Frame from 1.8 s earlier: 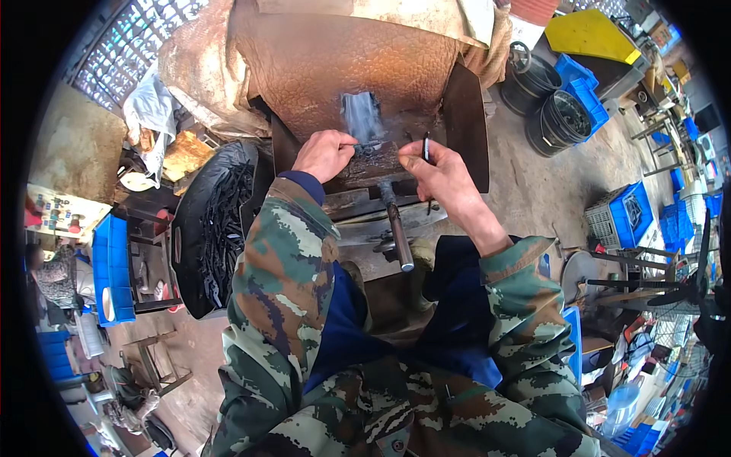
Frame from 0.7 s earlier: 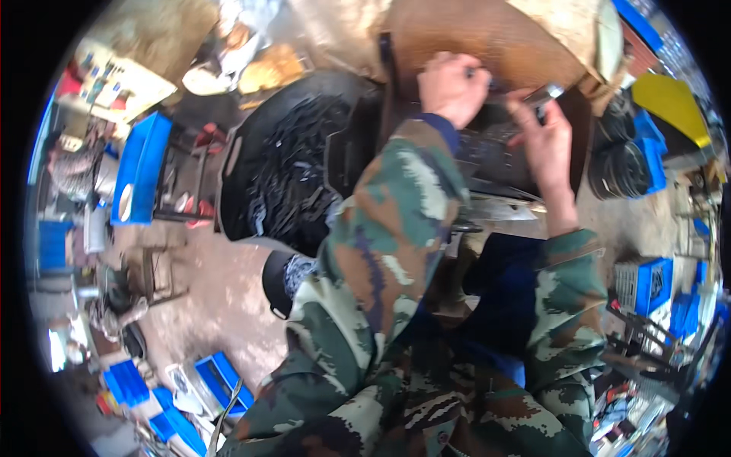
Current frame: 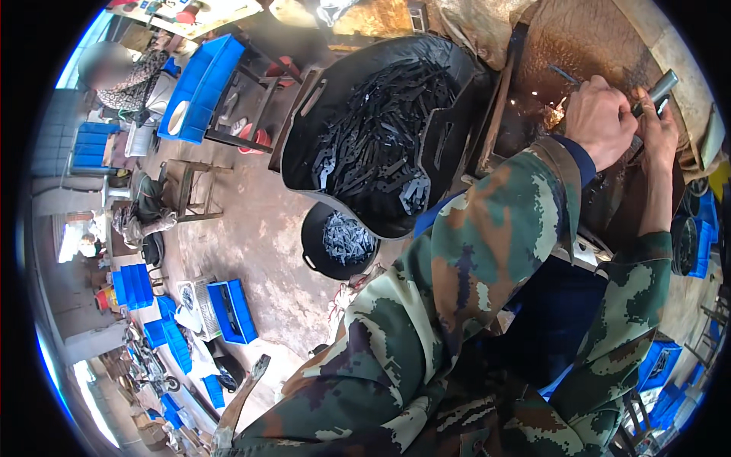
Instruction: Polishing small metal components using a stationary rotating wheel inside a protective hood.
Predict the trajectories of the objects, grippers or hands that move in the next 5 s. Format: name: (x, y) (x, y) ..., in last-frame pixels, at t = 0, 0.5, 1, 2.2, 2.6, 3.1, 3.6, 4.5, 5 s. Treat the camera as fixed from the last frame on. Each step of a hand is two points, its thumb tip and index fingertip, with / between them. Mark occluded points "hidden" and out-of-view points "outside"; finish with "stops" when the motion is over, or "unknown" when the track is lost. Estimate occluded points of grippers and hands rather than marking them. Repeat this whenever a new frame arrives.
dark metal plier half: hidden hidden hidden hidden hidden hidden hidden (384, 134) (469, 63)
shiny metal plier half: hidden hidden hidden (369, 147) (368, 118) hidden hidden hidden hidden
left hand: (625, 116)/(622, 114) (392, 98)/(394, 96) (364, 189)/(355, 168) (348, 160)/(351, 151) (369, 139)/(369, 126) (361, 130)/(364, 125) (387, 145)/(379, 127) (376, 139)/(368, 130) (447, 78)/(456, 81)

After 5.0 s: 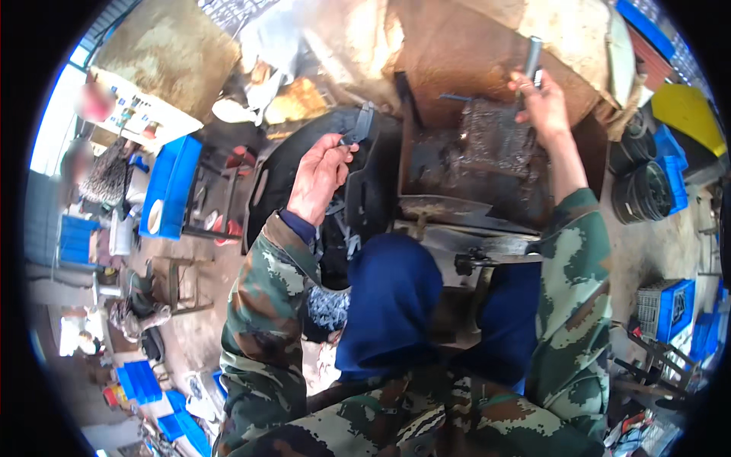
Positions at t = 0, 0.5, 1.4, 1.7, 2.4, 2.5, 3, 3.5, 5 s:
steel lever handle with hinged fixture: (530, 72) (526, 74) (533, 77) (536, 83) (512, 257) (512, 258) (508, 251) stops
dark metal plier half: (538, 79) (532, 82) (544, 87) (546, 93) (545, 129) (544, 134) (542, 161) (565, 160) (570, 193)
dark metal plier half: hidden hidden hidden hidden (499, 164) (499, 164) (502, 124) (537, 153) (551, 170)
dark metal plier half: (358, 129) (528, 52) (479, 78) (476, 72) (503, 126) (497, 140) (502, 120) (524, 121) (515, 167)
left hand: (344, 148)/(352, 147) (495, 80)/(501, 84) (493, 101)/(492, 104) (493, 95)/(497, 101) (483, 133)/(475, 133) (477, 144)/(470, 141) (481, 133)/(479, 139) (498, 129)/(499, 138) (469, 161)/(477, 155)
right hand: (515, 74)/(515, 70) (509, 77)/(510, 75) (521, 78)/(524, 76) (524, 88)/(526, 86) (520, 263)/(503, 246) (520, 258)/(502, 241) (523, 160)/(516, 158) (549, 150)/(541, 146) (571, 167)/(553, 159)

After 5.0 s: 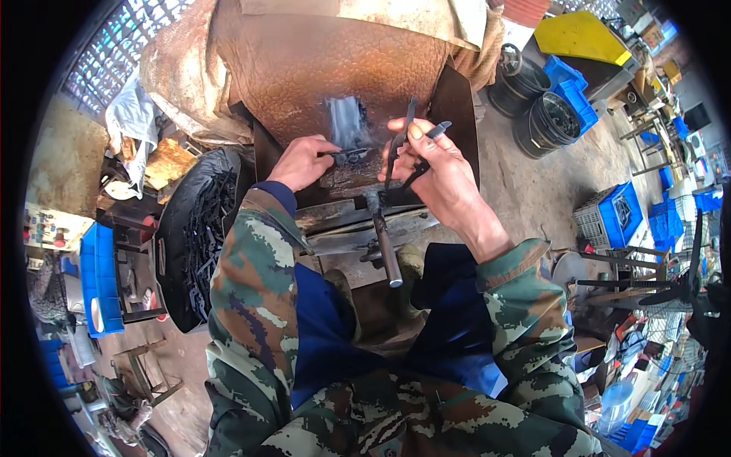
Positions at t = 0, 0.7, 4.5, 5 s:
dark metal plier half: (400, 139) (409, 153) hidden hidden
dark metal plier half: hidden (311, 127) (350, 254) (347, 256)
left hand: (328, 161)/(336, 152) (309, 138)/(311, 143) (359, 249)/(369, 260) (358, 251)/(366, 260)

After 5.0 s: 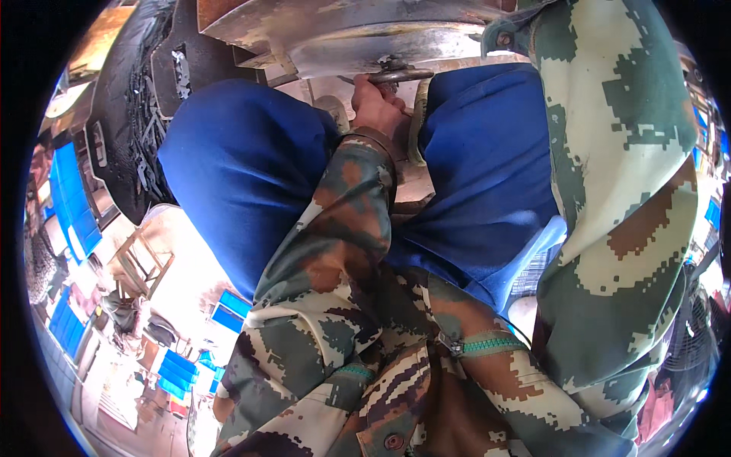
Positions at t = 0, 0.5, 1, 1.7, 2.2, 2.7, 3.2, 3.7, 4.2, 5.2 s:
dark metal plier half: (348, 80) outside hidden hidden hidden hidden hidden hidden hidden outside
left hand: (364, 74)/(374, 87) (387, 47)/(405, 73) unknown

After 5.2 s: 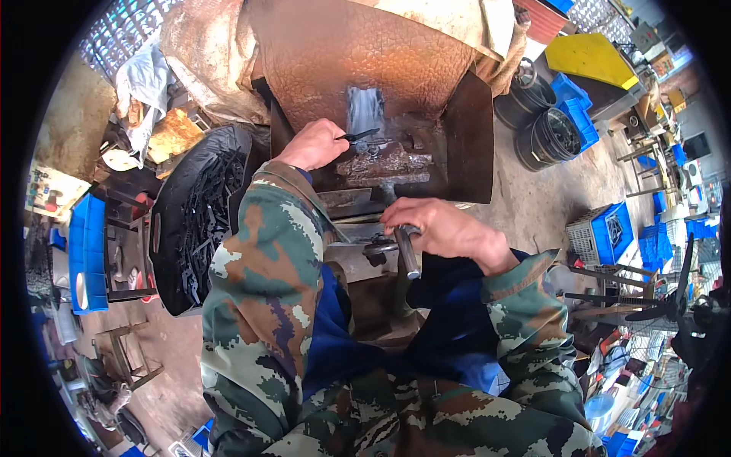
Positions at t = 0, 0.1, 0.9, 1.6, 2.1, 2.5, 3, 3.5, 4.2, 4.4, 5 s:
steel lever handle with hinged fixture: (402, 238) (399, 237) (397, 237) (397, 237) (397, 237) (394, 236) (393, 219) (396, 85) (395, 56) (394, 50) (382, 53)
dark metal plier half: hidden hidden (439, 133) (458, 143) (462, 146) hidden hidden hidden hidden hidden (408, 52)
dark metal plier half: hidden hidden (432, 127) (452, 139) (457, 142) hidden hidden hidden hidden hidden (403, 52)
dark metal plier half: hidden hidden (397, 126) (421, 139) (446, 151) hidden hidden hidden hidden hidden hidden
dark metal plier half: (355, 136) (352, 139) (357, 144) (362, 149) (364, 148) hidden hidden hidden hidden hidden hidden
left hand: (345, 144)/(335, 146) (344, 150)/(336, 154) (362, 114)/(367, 123) (343, 153)/(356, 146) (344, 147)/(348, 138) (339, 136)/(331, 141) (315, 113)/(312, 121) (311, 82)/(317, 80) (352, 74)/(353, 73) (343, 74)/(344, 74) (185, 244)/(178, 244)
right hand: (415, 239)/(391, 227) (405, 221)/(388, 212) (414, 119)/(409, 121) (439, 127)/(427, 132) (449, 128)/(437, 134) (410, 202)/(400, 190) (396, 227)/(380, 204) (375, 98)/(385, 95) (382, 54)/(386, 52) (384, 55)/(392, 56) (386, 54)/(387, 51)

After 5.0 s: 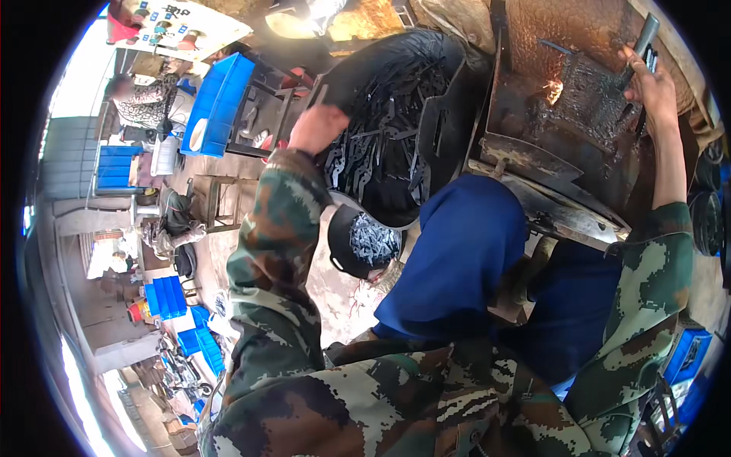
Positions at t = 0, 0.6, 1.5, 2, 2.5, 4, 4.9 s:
dark metal plier half: hidden hidden hidden hidden hidden (486, 24) (576, 53)
left hand: (354, 119)/(344, 116) (347, 161)/(328, 141) (331, 150)/(322, 141) (325, 122)/(330, 111) (348, 121)/(356, 107) (478, 28)/(485, 15) (582, 64)/(576, 65)
right hand: (634, 53)/(632, 50) (634, 54)/(629, 48) (633, 52)/(629, 46) (634, 53)/(629, 45) (626, 49)/(622, 42) (623, 47)/(623, 48) (619, 50)/(619, 49)

